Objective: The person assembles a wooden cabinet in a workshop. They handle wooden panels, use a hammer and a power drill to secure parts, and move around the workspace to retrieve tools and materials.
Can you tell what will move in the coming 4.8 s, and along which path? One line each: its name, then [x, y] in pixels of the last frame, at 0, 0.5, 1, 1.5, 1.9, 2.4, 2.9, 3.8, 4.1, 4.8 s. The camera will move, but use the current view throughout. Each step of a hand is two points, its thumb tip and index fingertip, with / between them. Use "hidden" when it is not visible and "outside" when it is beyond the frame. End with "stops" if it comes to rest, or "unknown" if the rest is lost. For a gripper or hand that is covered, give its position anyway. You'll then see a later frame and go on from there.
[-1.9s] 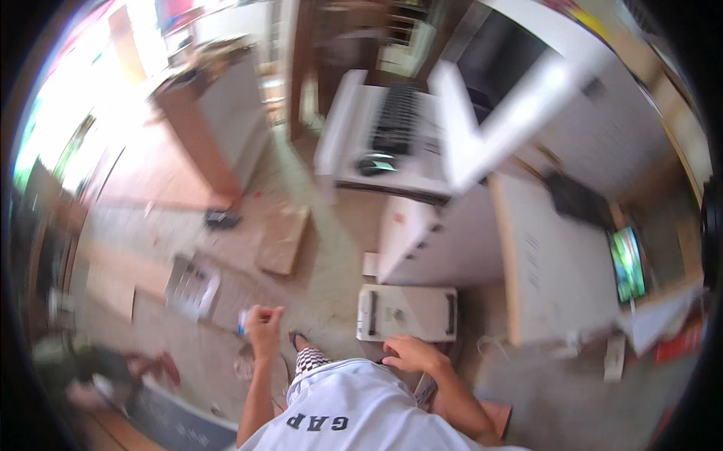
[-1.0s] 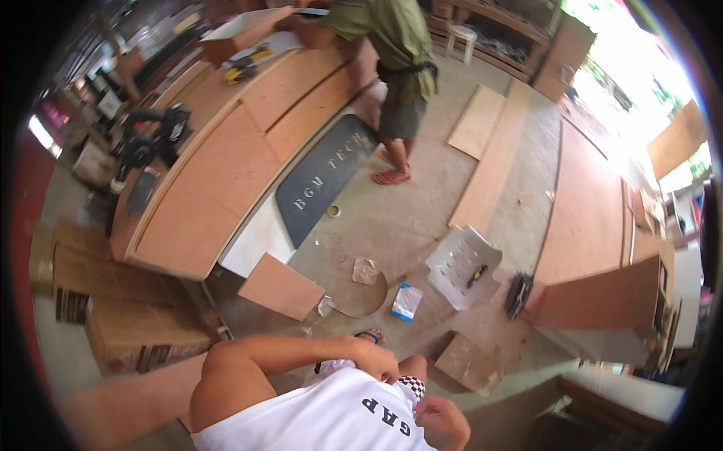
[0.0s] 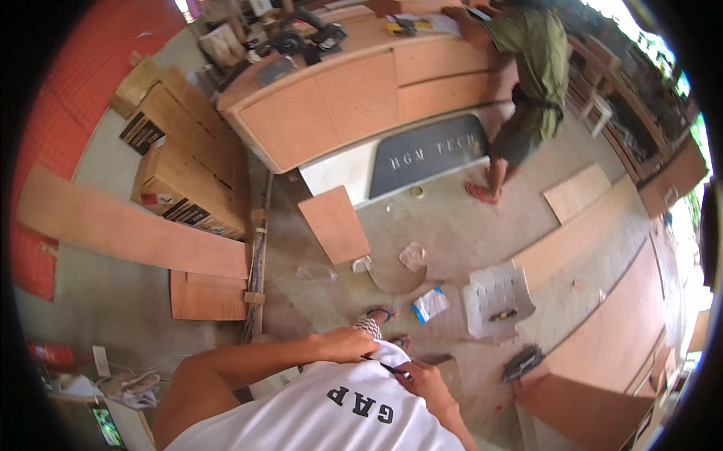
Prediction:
small plywood panel: [334, 225] [334, 225] [334, 225] [334, 225] [337, 225] [336, 236] [343, 253] [269, 226] [278, 221] [295, 220]
left hand: [367, 357]/[367, 354] [352, 357]/[351, 350] [356, 363]/[360, 355] [314, 244]/[311, 240] [315, 214]/[309, 200] [320, 223]/[316, 225] [322, 256]/[324, 254] [254, 219]/[259, 218] [263, 215]/[268, 216] [275, 203]/[284, 203]
right hand: [396, 376]/[399, 370] [415, 404]/[416, 400] [403, 394]/[409, 383] [397, 354]/[409, 348] [368, 388]/[372, 395] [338, 375]/[337, 378] [406, 308]/[405, 311] [297, 265]/[296, 281] [260, 249]/[262, 272] [259, 259]/[257, 273]

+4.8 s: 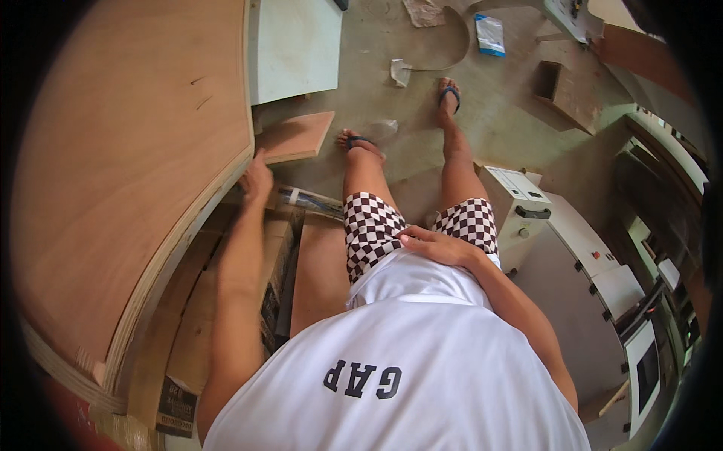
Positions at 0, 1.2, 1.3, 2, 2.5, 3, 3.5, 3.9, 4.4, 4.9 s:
small plywood panel: [294, 136] [287, 125] [287, 125] [272, 128] [268, 151] stops
left hand: [259, 166]/[261, 150] [273, 118]/[272, 123] [271, 120]/[270, 125] [274, 123]/[256, 139] [306, 183]/[295, 180] [354, 234]/[346, 228] [375, 203]/[370, 222] [366, 245]/[365, 242] [91, 359]/[88, 354] [86, 338]/[73, 331]
right hand: [401, 237]/[402, 236] [407, 245]/[404, 242] [408, 245]/[405, 242] [413, 241]/[412, 240] [408, 232]/[409, 225] [407, 203]/[419, 183] [437, 157]/[432, 162] [482, 98]/[481, 92] [526, 127]/[524, 128] [104, 309]/[60, 284]

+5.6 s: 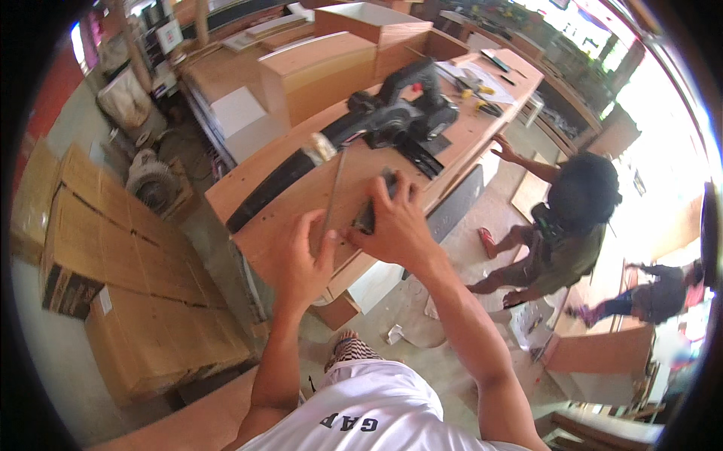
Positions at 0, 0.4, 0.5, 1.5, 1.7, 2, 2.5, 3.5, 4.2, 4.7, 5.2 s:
dark grey sanding block: [377, 203] [394, 228] [377, 254] [263, 353] [265, 326] [257, 335] [234, 346] [180, 398] [137, 373] [103, 322] [137, 350]
black cordless blower: [390, 120] [390, 120] [390, 120] [398, 116] [393, 113] [419, 114] [486, 267] [346, 401] [227, 375] [203, 395] [223, 379]
left hand: [327, 233]/[318, 214] [326, 235]/[310, 216] [307, 243]/[303, 224] [275, 363]/[271, 336] [280, 338]/[276, 312] [264, 340]/[257, 322] [238, 345]/[245, 330] [177, 397]/[185, 386] [137, 376]/[124, 365] [110, 321]/[102, 316] [146, 357]/[129, 344]
right hand: [350, 234]/[371, 186] [363, 263]/[396, 205] [348, 296]/[372, 223] [424, 91]/[425, 81] [417, 82]/[418, 74] [457, 81]/[458, 68] [576, 189]/[591, 149] [398, 425]/[394, 412] [248, 415]/[251, 398] [219, 430]/[210, 411] [240, 423]/[246, 405]

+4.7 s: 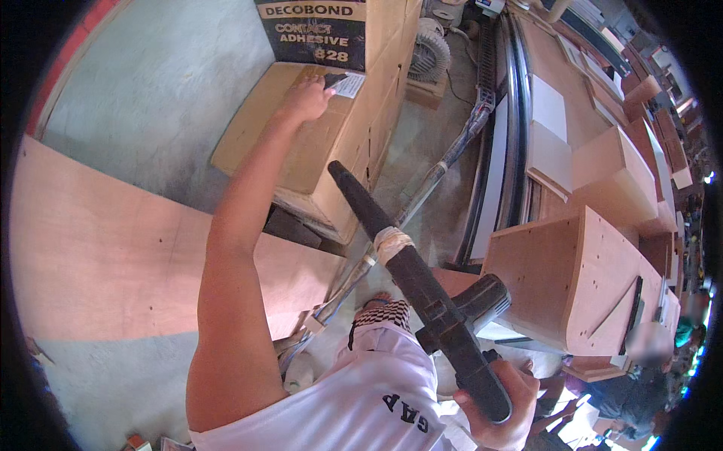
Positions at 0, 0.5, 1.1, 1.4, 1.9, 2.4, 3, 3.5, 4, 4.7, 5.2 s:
dark grey sanding block: [327, 82] [341, 150] [359, 110] [361, 112] [376, 120] [374, 118] [356, 90] [561, 140] [628, 256] [614, 257] [615, 246]
black cordless blower: [450, 327] [485, 338] [449, 314] [452, 327] [484, 360] [450, 390] [405, 419] [390, 415] [383, 405] [387, 416] [397, 418]
left hand: [335, 92]/[328, 77] [337, 165]/[339, 135] [351, 121]/[363, 93] [349, 120]/[367, 95] [357, 126]/[387, 108] [355, 125]/[384, 104] [358, 105]/[372, 88] [556, 152]/[574, 125] [620, 259]/[643, 256] [607, 260]/[625, 254] [608, 249]/[625, 246]
right hand: [458, 387]/[479, 367] [485, 399]/[499, 387] [430, 350]/[445, 344] [438, 371]/[455, 364] [465, 394]/[474, 391] [439, 394]/[446, 391] [401, 410]/[401, 411] [392, 404]/[389, 405] [389, 399]/[382, 403] [388, 410]/[383, 411] [398, 412]/[395, 412]

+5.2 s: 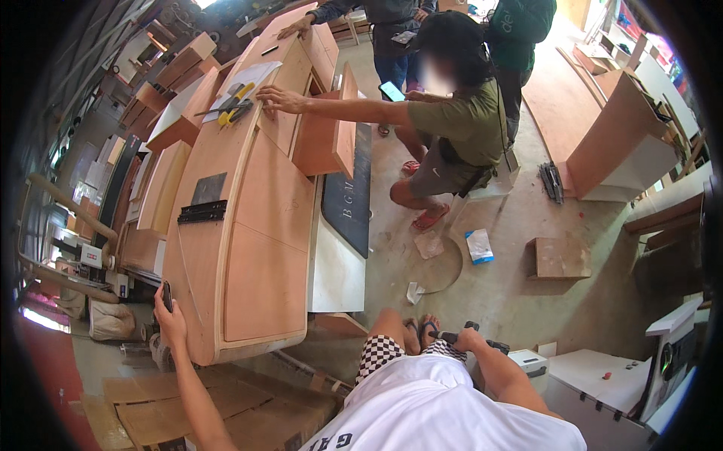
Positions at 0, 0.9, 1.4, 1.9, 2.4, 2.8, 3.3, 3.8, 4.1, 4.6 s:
dark grey sanding block: [167, 298] [169, 298] [168, 299] [171, 288] [169, 295] [174, 297] [177, 290] [184, 285] [181, 286] [165, 302]
black cordless blower: [467, 339] [460, 335] [460, 332] [466, 331] [457, 331] [461, 289] [397, 240] [225, 315] [141, 347] [116, 348]
left hand: [172, 302]/[162, 286] [175, 303]/[162, 287] [177, 296]/[164, 279] [177, 297]/[163, 281] [176, 298]/[162, 283] [185, 297]/[168, 291] [188, 289]/[170, 281] [200, 288]/[185, 267] [197, 287]/[185, 263] [163, 292]/[154, 278]
right hand: [455, 345]/[461, 342] [450, 345]/[457, 339] [449, 342]/[457, 334] [450, 342]/[461, 332] [447, 341]/[458, 332] [491, 296]/[491, 295] [474, 262]/[476, 232] [182, 389]/[157, 346] [139, 395]/[120, 365] [136, 382]/[129, 357]

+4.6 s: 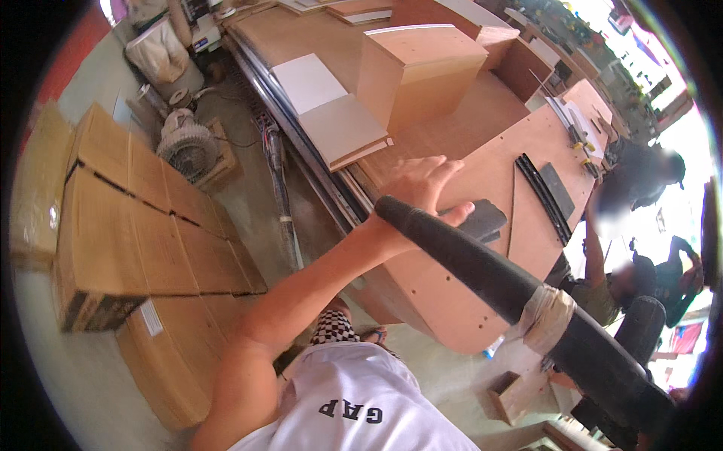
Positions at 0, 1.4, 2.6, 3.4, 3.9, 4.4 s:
black cordless blower: [604, 366] [484, 133] [515, 254] [529, 129] [434, 6] [442, 23]
left hand: [467, 204]/[456, 163] [440, 63]/[436, 49] [424, 156]/[474, 124] [430, 175]/[454, 120] [421, 18]/[415, 10] [432, 24]/[427, 19]
right hand: [541, 415]/[578, 377] [456, 155]/[492, 169] [482, 356]/[527, 317] [585, 142]/[630, 86] [497, 315]/[515, 321] [452, 369]/[455, 385]

